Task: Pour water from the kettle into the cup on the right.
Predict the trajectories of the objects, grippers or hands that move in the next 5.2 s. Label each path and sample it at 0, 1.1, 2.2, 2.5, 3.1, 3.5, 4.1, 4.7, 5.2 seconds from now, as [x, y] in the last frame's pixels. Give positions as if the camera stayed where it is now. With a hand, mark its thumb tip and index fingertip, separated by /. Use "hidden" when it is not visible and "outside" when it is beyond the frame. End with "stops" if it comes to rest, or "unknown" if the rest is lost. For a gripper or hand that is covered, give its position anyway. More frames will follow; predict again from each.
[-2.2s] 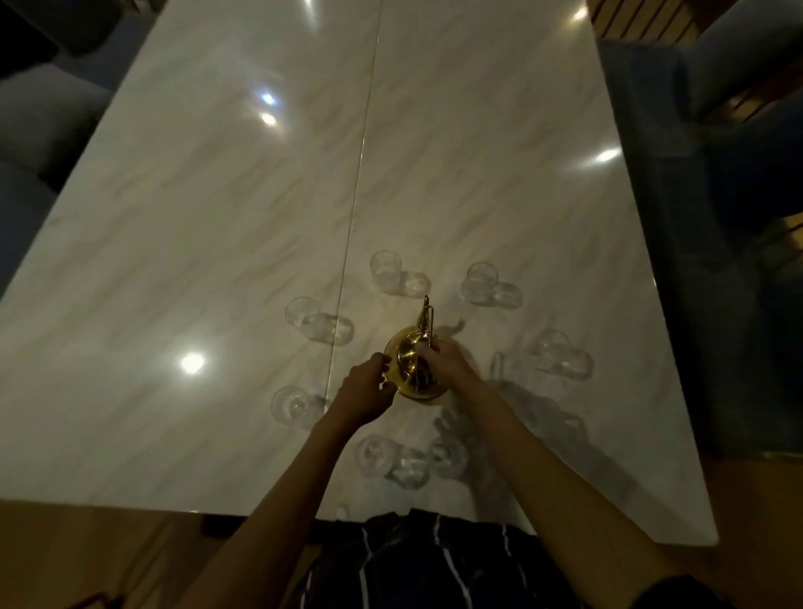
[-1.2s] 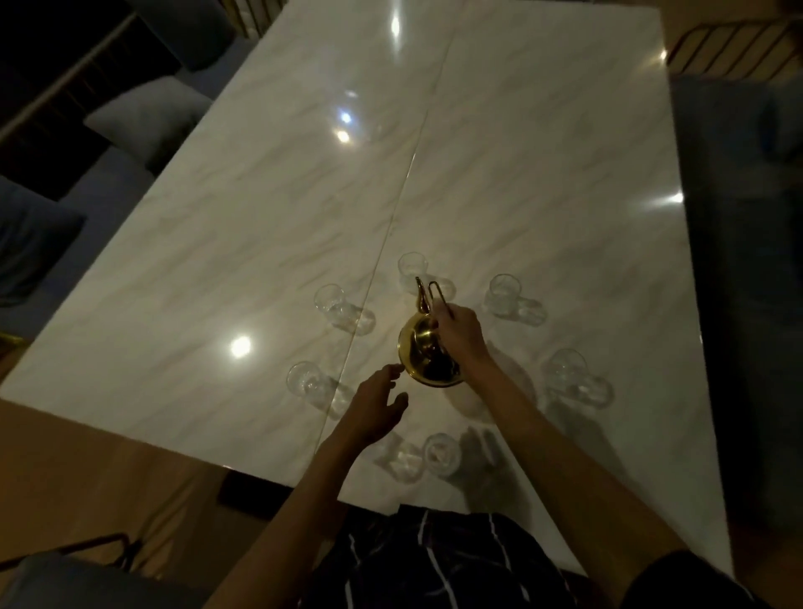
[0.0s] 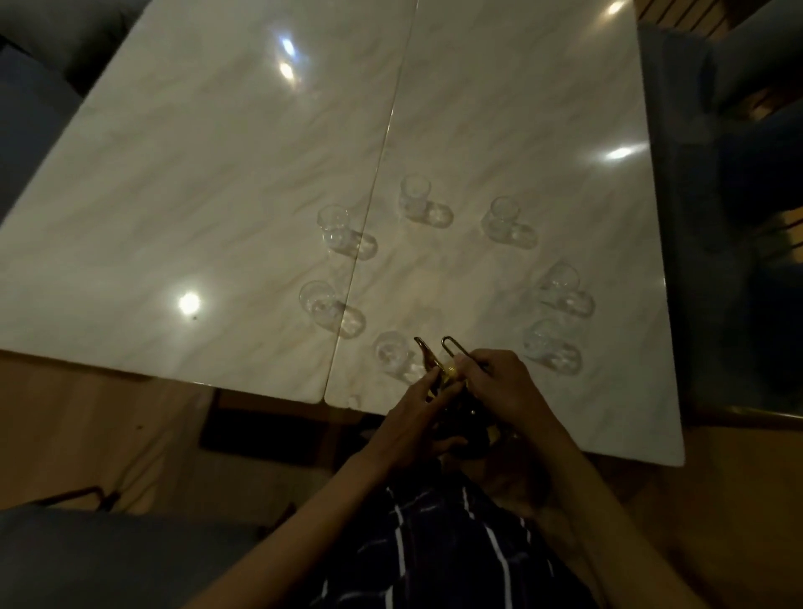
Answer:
golden kettle: [462, 411] [476, 409] [480, 420] [478, 420] [478, 415] [479, 414] [479, 417] [479, 420] [471, 423]
right hand: [459, 353]/[457, 381] [441, 347]/[445, 375] [444, 353]/[450, 383] [442, 352]/[447, 381] [442, 348]/[451, 377] [441, 347]/[451, 375] [443, 348]/[455, 377] [443, 355]/[461, 383] [461, 362]/[470, 393]

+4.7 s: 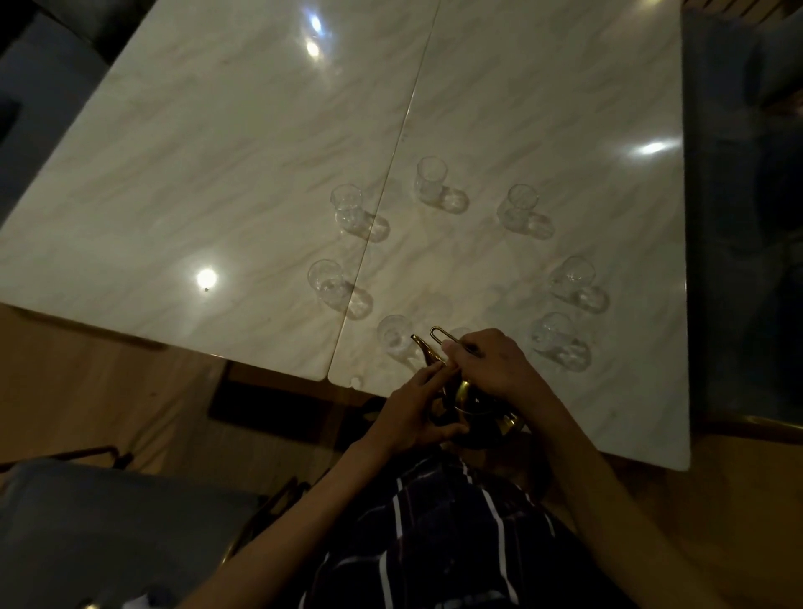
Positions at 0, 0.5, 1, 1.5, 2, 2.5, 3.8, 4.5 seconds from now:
golden kettle: [478, 407] [472, 409] [530, 424] [546, 431] [554, 438] stops
left hand: [471, 426]/[462, 355] [470, 425]/[466, 364] [515, 439]/[522, 377] [524, 444]/[536, 381] stops
right hand: [445, 338]/[462, 367] [463, 346]/[470, 378] [520, 352]/[527, 388] [532, 354]/[540, 391] [538, 360]/[546, 400] [538, 357]/[545, 398] stops

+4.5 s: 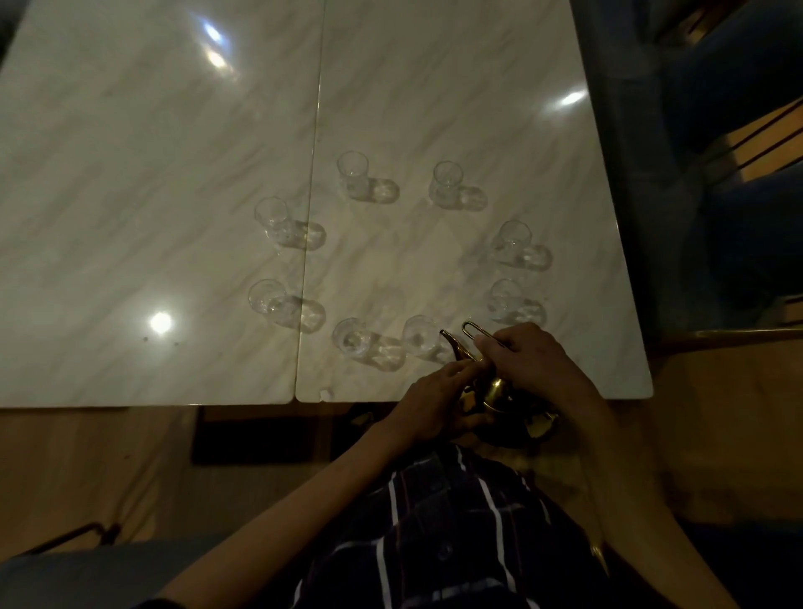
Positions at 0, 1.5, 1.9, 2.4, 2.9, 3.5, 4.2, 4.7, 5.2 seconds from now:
golden kettle: [511, 404] [465, 409] [515, 380] [589, 350] [602, 348] [601, 341] [608, 340] stops
left hand: [491, 419]/[490, 359] [455, 415]/[468, 370] [494, 386]/[505, 341] [563, 351]/[574, 308] [572, 352]/[577, 315] [574, 345]/[577, 309] [582, 341]/[585, 310] stops
right hand: [476, 331]/[492, 367] [456, 344]/[457, 378] [509, 312]/[511, 349] [582, 274]/[582, 309] [576, 279]/[585, 311] [574, 276]/[586, 307] [578, 277]/[596, 307] stops

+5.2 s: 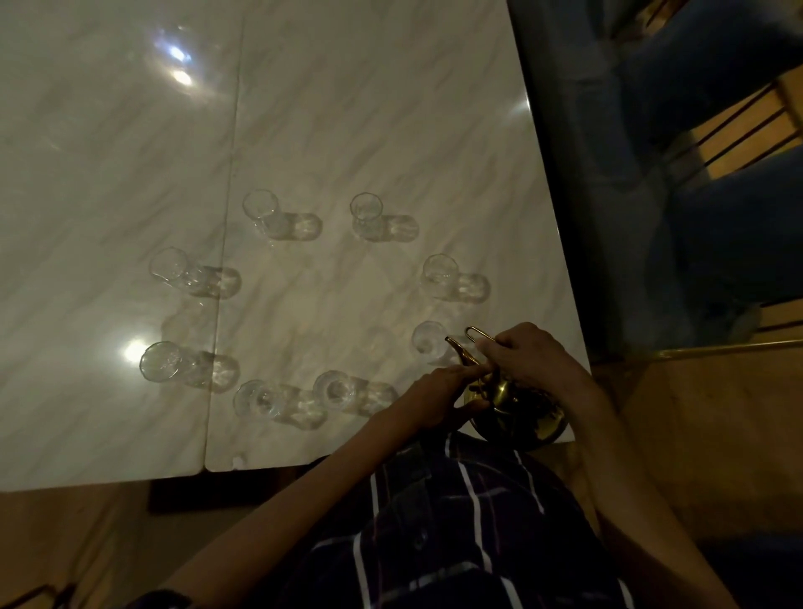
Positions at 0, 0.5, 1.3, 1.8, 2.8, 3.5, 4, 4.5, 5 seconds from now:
golden kettle: [516, 404] [517, 405] [515, 401] [516, 400] [508, 351] [511, 315] [515, 319] [522, 319] [525, 318]
left hand: [487, 400]/[497, 361] [487, 400]/[496, 360] [486, 401]/[493, 356] [485, 399]/[494, 355] [487, 354]/[493, 309] [492, 326]/[491, 279] [495, 332]/[494, 282] [503, 331]/[500, 281] [504, 329]/[503, 279]
right hand: [476, 336]/[496, 370] [477, 336]/[494, 368] [475, 332]/[496, 364] [476, 331]/[496, 363] [485, 273]/[488, 298] [478, 239]/[481, 263] [480, 242]/[485, 265] [488, 239]/[491, 262] [488, 236]/[492, 262]

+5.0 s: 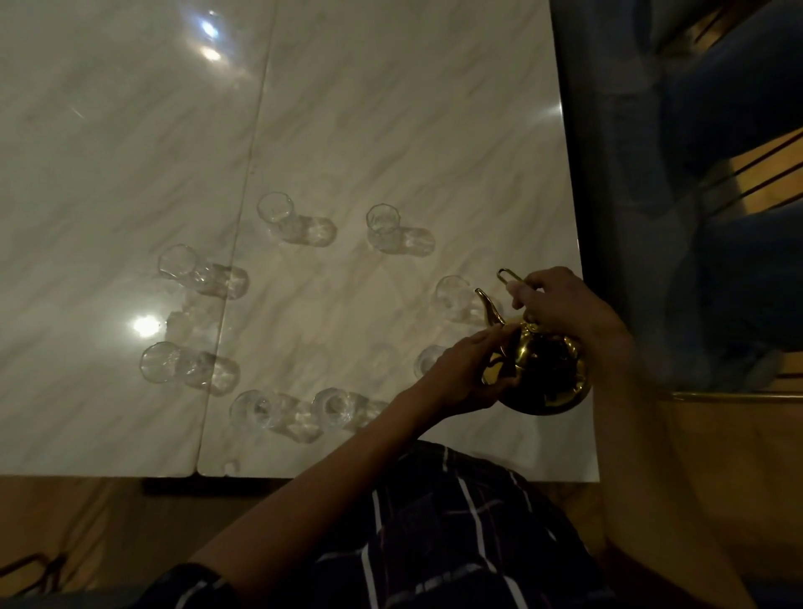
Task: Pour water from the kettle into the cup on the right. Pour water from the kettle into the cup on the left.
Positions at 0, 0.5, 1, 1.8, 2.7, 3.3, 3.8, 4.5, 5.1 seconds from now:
golden kettle: [540, 368] [537, 367] [538, 368] [539, 368] [535, 368] [510, 337] [430, 273] [410, 258] [417, 260]
left hand: [515, 375]/[520, 321] [512, 374]/[515, 321] [512, 373]/[516, 321] [514, 374]/[518, 322] [511, 377]/[516, 324] [491, 356]/[493, 298] [420, 290]/[415, 234] [397, 274]/[398, 226] [400, 275]/[402, 228]
right hand: [509, 278]/[510, 304] [506, 277]/[507, 302] [507, 277]/[508, 303] [509, 278]/[511, 304] [511, 285]/[511, 310] [498, 260]/[494, 283] [414, 187]/[410, 211] [392, 178]/[388, 196] [397, 179]/[393, 199]

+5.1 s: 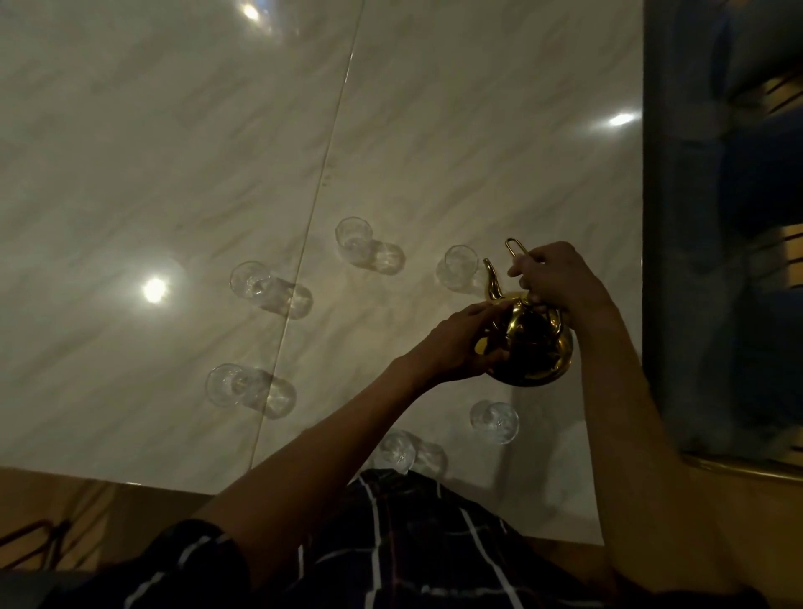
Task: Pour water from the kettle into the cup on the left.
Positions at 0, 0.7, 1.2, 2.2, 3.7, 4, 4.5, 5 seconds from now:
golden kettle: [526, 340] [538, 340] [543, 340] [549, 342] [521, 341] [509, 340] [439, 329] [403, 300]
left hand: [503, 351]/[508, 300] [515, 351]/[519, 296] [517, 352]/[522, 294] [520, 353]/[525, 295] [504, 365]/[502, 308] [488, 361]/[490, 309] [427, 341]/[424, 285] [385, 319]/[379, 263]
right hand: [520, 256]/[510, 273] [531, 250]/[521, 267] [535, 246]/[525, 263] [539, 244]/[530, 260] [520, 258]/[511, 274] [505, 260]/[495, 277] [419, 240]/[418, 262] [363, 208]/[372, 227]

